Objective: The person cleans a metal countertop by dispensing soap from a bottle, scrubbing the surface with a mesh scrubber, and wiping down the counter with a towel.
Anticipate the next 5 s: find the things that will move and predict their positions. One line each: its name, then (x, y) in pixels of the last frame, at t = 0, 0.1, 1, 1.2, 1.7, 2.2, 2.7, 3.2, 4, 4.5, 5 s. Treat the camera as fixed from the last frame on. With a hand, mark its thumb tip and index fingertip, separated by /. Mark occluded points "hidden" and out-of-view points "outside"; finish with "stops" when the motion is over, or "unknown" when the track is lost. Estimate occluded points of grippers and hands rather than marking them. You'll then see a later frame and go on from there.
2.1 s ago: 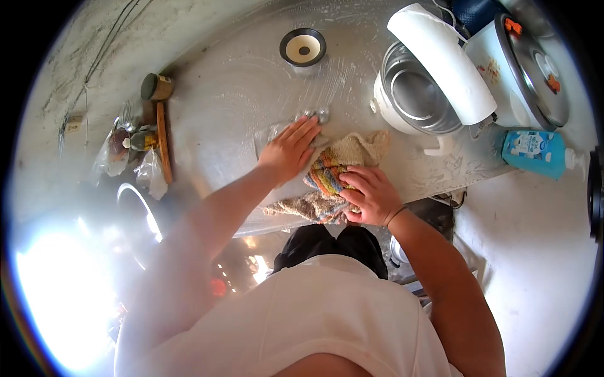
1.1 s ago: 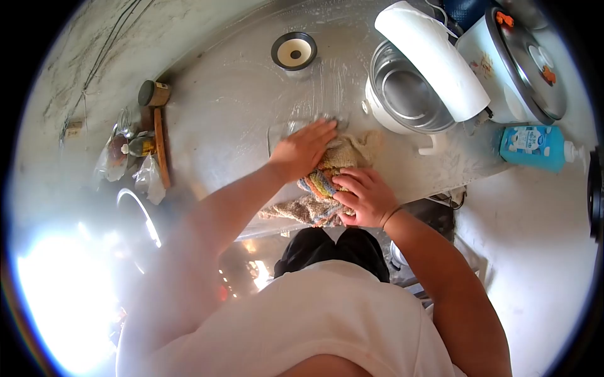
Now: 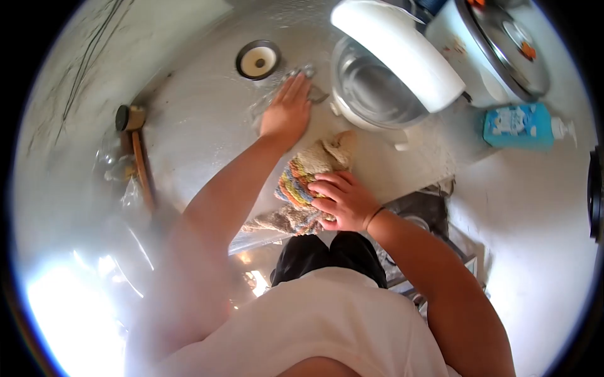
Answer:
grey mesh scrubber: (286, 94) (291, 72) (283, 87) (282, 65) (285, 73) (279, 62) (287, 138) (200, 131) (198, 165) (177, 137) (178, 135)
striped beige and orange towel: (304, 184) (304, 184) (305, 187) (304, 185) (303, 182) (302, 180) (300, 199) (298, 197) (298, 198) (299, 195) (303, 194)
left hand: (308, 96)/(308, 76) (308, 70)/(305, 53) (308, 80)/(302, 62) (303, 58)/(294, 46) (307, 66)/(300, 52) (302, 61)/(297, 46) (317, 139)/(321, 115) (225, 121)/(210, 104) (217, 156)/(205, 135) (188, 123)/(179, 109) (188, 122)/(181, 107)

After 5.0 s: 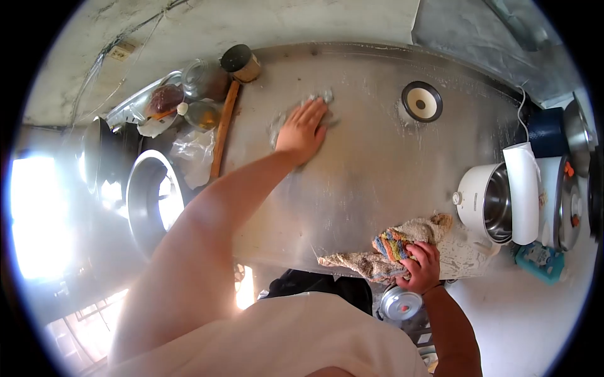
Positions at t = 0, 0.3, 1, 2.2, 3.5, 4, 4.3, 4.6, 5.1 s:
grey mesh scrubber: (300, 123) (287, 86) (333, 119) (316, 224) (282, 207) (296, 205) (269, 182) (229, 249) (233, 230)
left hand: (320, 119)/(321, 99) (307, 78)/(304, 63) (353, 116)/(359, 97) (333, 230)/(339, 206) (305, 201)/(292, 177) (325, 198)/(314, 174) (285, 173)/(268, 154) (236, 226)/(214, 217) (240, 211)/(216, 201)

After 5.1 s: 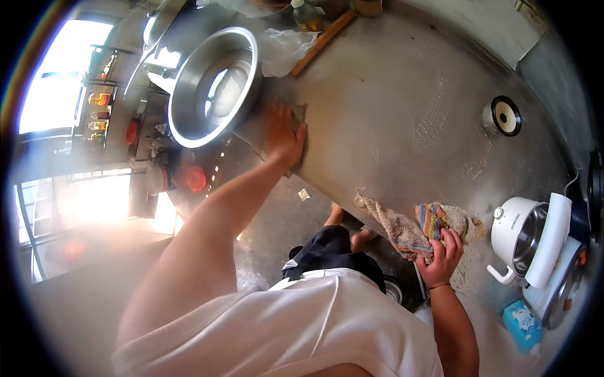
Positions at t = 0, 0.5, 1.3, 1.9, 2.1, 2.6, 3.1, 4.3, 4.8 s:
grey mesh scrubber: (283, 134) (302, 132) (333, 81) (354, 48) (415, 70) (309, 99) (311, 100) (318, 120) (318, 120)
striped beige and orange towel: (423, 229) (424, 228) (424, 228) (423, 227) (424, 228) (417, 204) (441, 43) (466, 274) (443, 204)
left hand: (300, 119)/(282, 99) (322, 129)/(309, 106) unknown
right hand: (423, 248)/(433, 239) (424, 248)/(433, 240) (424, 250)/(433, 240) (423, 250)/(433, 241) (423, 249)/(434, 238) (409, 217)/(415, 194) (421, 36)/(436, 32) (445, 270)/(463, 270) (492, 218)/(470, 186)

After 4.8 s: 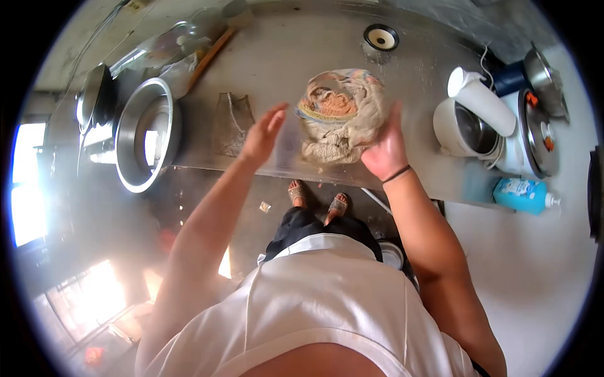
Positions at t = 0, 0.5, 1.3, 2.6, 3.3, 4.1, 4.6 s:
striped beige and orange towel: (342, 115) (335, 128) (362, 127) (330, 160) (332, 134) (428, 66) (462, 72)
left hand: (281, 111)/(282, 104) (287, 111)/(298, 114) (325, 104)/(341, 114) (270, 186)/(271, 185) (340, 144)/(348, 121) (450, 85)/(455, 71) (479, 88)/(484, 81)
right hand: (388, 98)/(356, 91) (381, 99)/(373, 93) (418, 84)/(373, 89) (408, 186)/(409, 164) (423, 166)/(417, 163) (422, 168)/(423, 163) (422, 169)/(423, 164)

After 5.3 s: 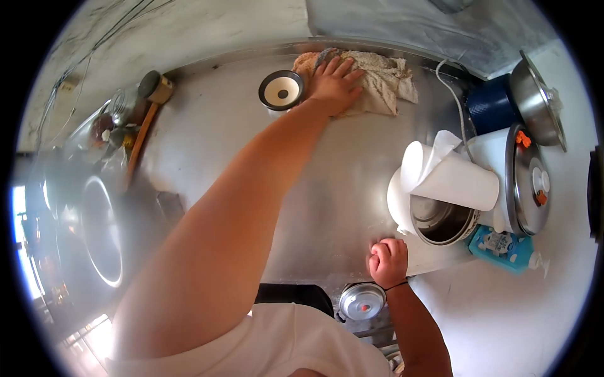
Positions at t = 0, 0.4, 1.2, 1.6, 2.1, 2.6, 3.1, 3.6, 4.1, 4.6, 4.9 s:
striped beige and orange towel: (333, 89) (262, 88) (196, 101) (212, 78) (345, 62) (426, 80) (427, 95) (436, 108) (432, 97) (382, 80) (300, 84)
small black-rimmed cream bowl: (236, 104) (193, 115) (146, 165) stops

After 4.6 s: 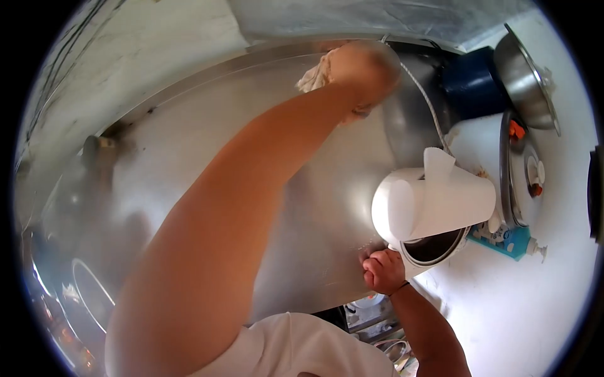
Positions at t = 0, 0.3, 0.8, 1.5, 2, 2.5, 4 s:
striped beige and orange towel: (340, 77) (241, 112) (176, 212) (224, 246) (144, 162) (209, 244) (383, 169)
left hand: (381, 80)/(373, 80) (271, 78)/(262, 74) (181, 187)/(168, 177) (253, 237)/(247, 216) (148, 125)/(132, 119) (216, 213)/(195, 198) (412, 143)/(409, 115)
right hand: (368, 265)/(366, 265) (369, 262)/(367, 264) (366, 264)/(366, 266) (367, 263)/(365, 264) (368, 261)/(367, 261) (368, 265)/(369, 267) (433, 248)/(436, 251)

